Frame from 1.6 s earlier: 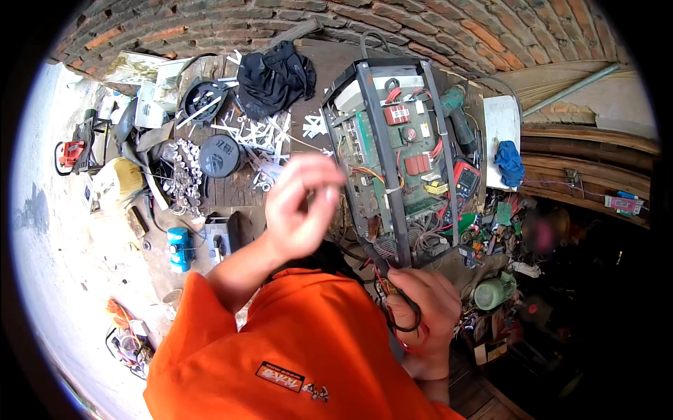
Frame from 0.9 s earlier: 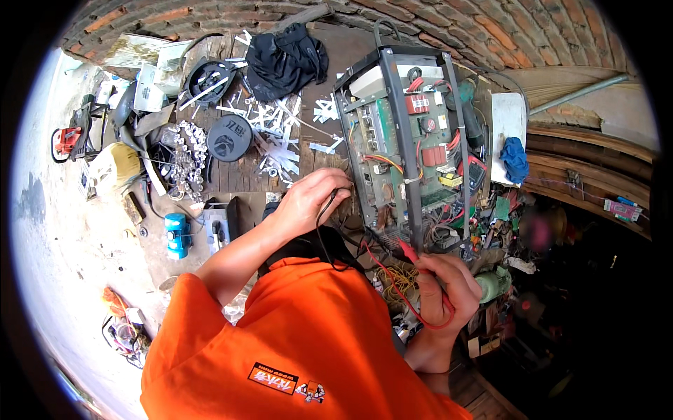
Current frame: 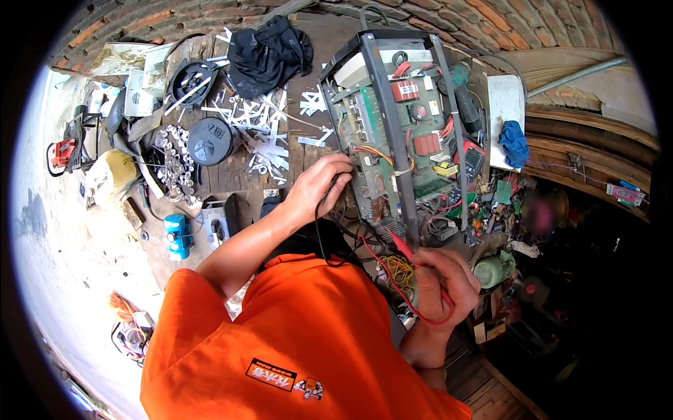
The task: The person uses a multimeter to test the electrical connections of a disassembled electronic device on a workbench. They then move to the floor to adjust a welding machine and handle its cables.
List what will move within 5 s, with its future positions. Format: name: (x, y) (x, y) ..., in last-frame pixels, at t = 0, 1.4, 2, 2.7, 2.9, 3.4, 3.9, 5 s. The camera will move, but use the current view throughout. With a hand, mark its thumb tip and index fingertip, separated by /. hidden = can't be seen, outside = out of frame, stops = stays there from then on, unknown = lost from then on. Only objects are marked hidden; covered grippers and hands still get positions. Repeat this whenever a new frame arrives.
red multimeter probe: (404, 248) (510, 154) (303, 21) (328, 52) (315, 43) outside (275, 37) (313, 46)
black multimeter probe: (336, 176) (331, 172) (318, 147) hidden hidden hidden hidden hidden
left hand: (348, 177)/(348, 168) (342, 171)/(344, 166) (334, 141)/(335, 131) (323, 167)/(327, 157) (320, 168)/(323, 158) (307, 153)/(311, 144) (312, 167)/(316, 159) (310, 179)/(315, 175)
right hand: (416, 263)/(426, 251) (524, 189)/(527, 179) (323, 17)/(319, 19) (325, 94)/(330, 92) (310, 81)/(317, 81) (200, 34)/(208, 28) (235, 63)/(237, 57) (323, 86)/(332, 80)

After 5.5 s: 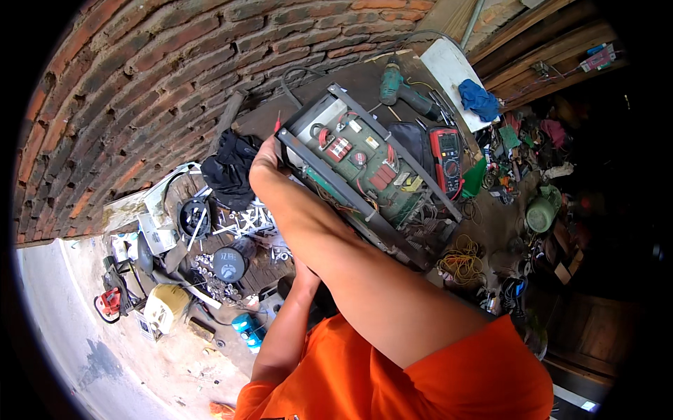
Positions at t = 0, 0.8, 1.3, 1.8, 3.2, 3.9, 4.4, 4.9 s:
red multimeter probe: (277, 127) (455, 222) (421, 201) (410, 206) (407, 230) (410, 211) (409, 211) (414, 206)
black multimeter probe: hidden (311, 234) (311, 231) (314, 234) (313, 233) (326, 224) stops
left hand: (325, 241)/(327, 236) (318, 226)/(321, 221) (317, 226)/(319, 220) (318, 228)/(319, 221) (319, 228)/(319, 220) (331, 219)/(329, 215) stops
right hand: (306, 166)/(311, 149) (488, 209)/(467, 214) (425, 201)/(428, 196) (407, 204)/(415, 200) (398, 215)/(408, 210) (401, 210)/(409, 206) (400, 210)/(408, 205) (401, 205)/(407, 199)

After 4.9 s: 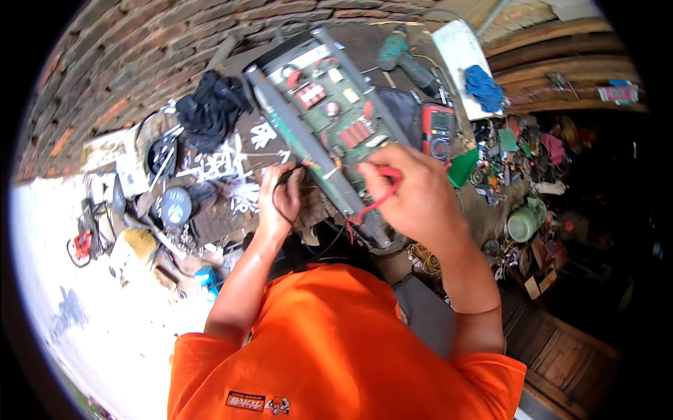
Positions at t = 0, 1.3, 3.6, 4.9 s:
red multimeter probe: (383, 170) (376, 170) hidden (469, 286)
black multimeter probe: (286, 175) (300, 173) (291, 176) (308, 287)
left hand: (295, 173)/(293, 166) (304, 172)/(299, 164) (296, 175)/(295, 167) (318, 285)/(323, 273)
right hand: (368, 167)/(376, 162) (383, 157)/(391, 158) unknown

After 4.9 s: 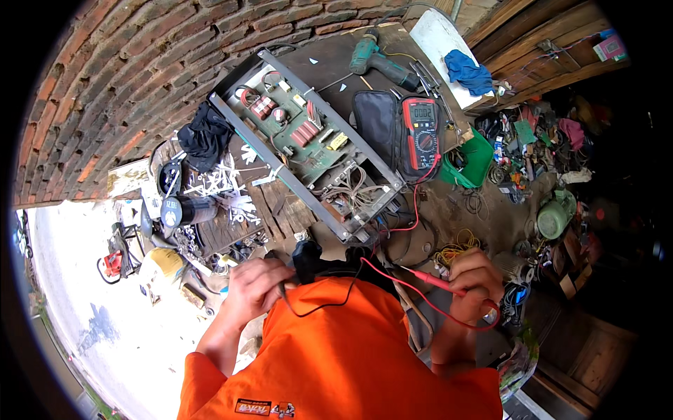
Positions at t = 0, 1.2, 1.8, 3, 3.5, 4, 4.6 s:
red multimeter probe: (433, 280) (514, 135) (400, 101) (414, 119) stops
black multimeter probe: (280, 283) (513, 127) hidden hidden hidden hidden hidden
left hand: (292, 283)/(292, 270) (412, 292)/(404, 274) (400, 297)/(390, 282) (410, 292)/(399, 277) (409, 292)/(398, 277) (405, 294)/(395, 278) (402, 299)/(393, 285)
right hand: (469, 281)/(457, 283) (508, 124)/(496, 119) (393, 106)/(404, 93) (372, 201)/(381, 202) (369, 206)/(378, 201) (373, 208)/(381, 205) (405, 131)/(411, 127)

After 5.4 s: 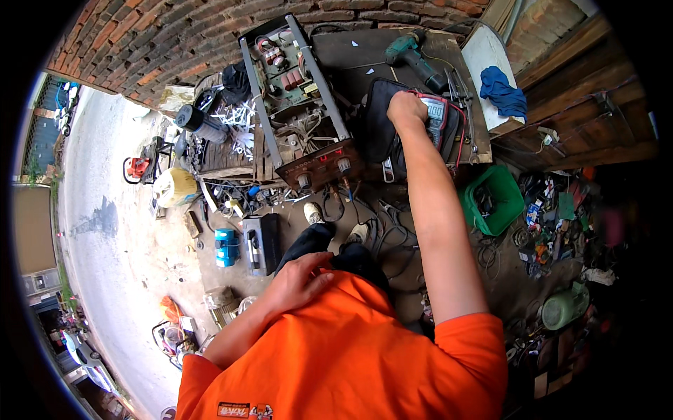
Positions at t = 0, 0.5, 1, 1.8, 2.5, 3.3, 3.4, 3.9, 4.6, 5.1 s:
red multimeter probe: (416, 94) (479, 131) (484, 225) (464, 234) (427, 247) (419, 238) (425, 225) (378, 210) (371, 202) (371, 204)
black multimeter probe: hidden (472, 114) (482, 208) (464, 219) (427, 230) (327, 230) (318, 228) (316, 216) stops
left hand: (332, 275)/(330, 257) (323, 180)/(337, 193) (320, 168)/(337, 182) (319, 168)/(332, 180) (363, 220)/(361, 214) (328, 249)/(337, 238) (320, 246)/(329, 235) (318, 221)/(319, 206) stops
right hand: (399, 107)/(400, 105) (495, 112)/(489, 118) (502, 210)/(496, 214) (477, 222)/(476, 221) (430, 234)/(433, 231) (418, 236)/(416, 228) (419, 226)/(420, 219) (380, 219)/(382, 207) (367, 210)/(369, 199) (366, 209)/(369, 198)

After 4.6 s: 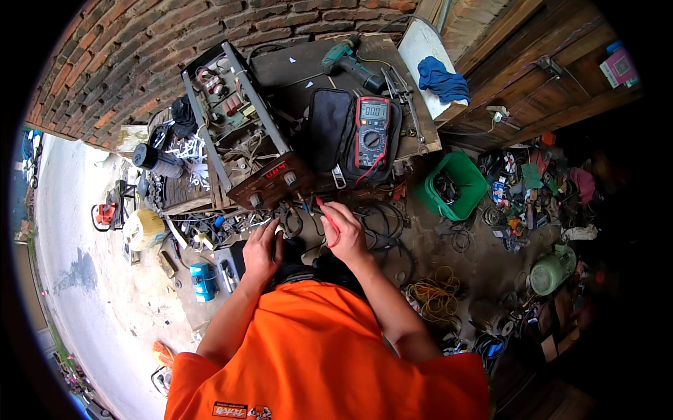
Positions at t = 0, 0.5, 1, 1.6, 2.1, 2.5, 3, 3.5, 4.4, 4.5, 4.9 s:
red multimeter probe: (325, 210) (325, 212) (324, 212) (376, 149) (366, 152) (333, 205) (328, 208) (323, 206) (323, 208) (323, 206) (330, 209)
right hand: (325, 219)/(325, 208) (324, 218)/(324, 207) (325, 219)/(325, 209) (382, 150)/(375, 139) (368, 144)/(370, 145) (342, 209)/(342, 203) (330, 211)/(330, 205) (326, 212)/(327, 207) (327, 212)/(327, 206) (328, 211)/(328, 206) (334, 214)/(335, 208)

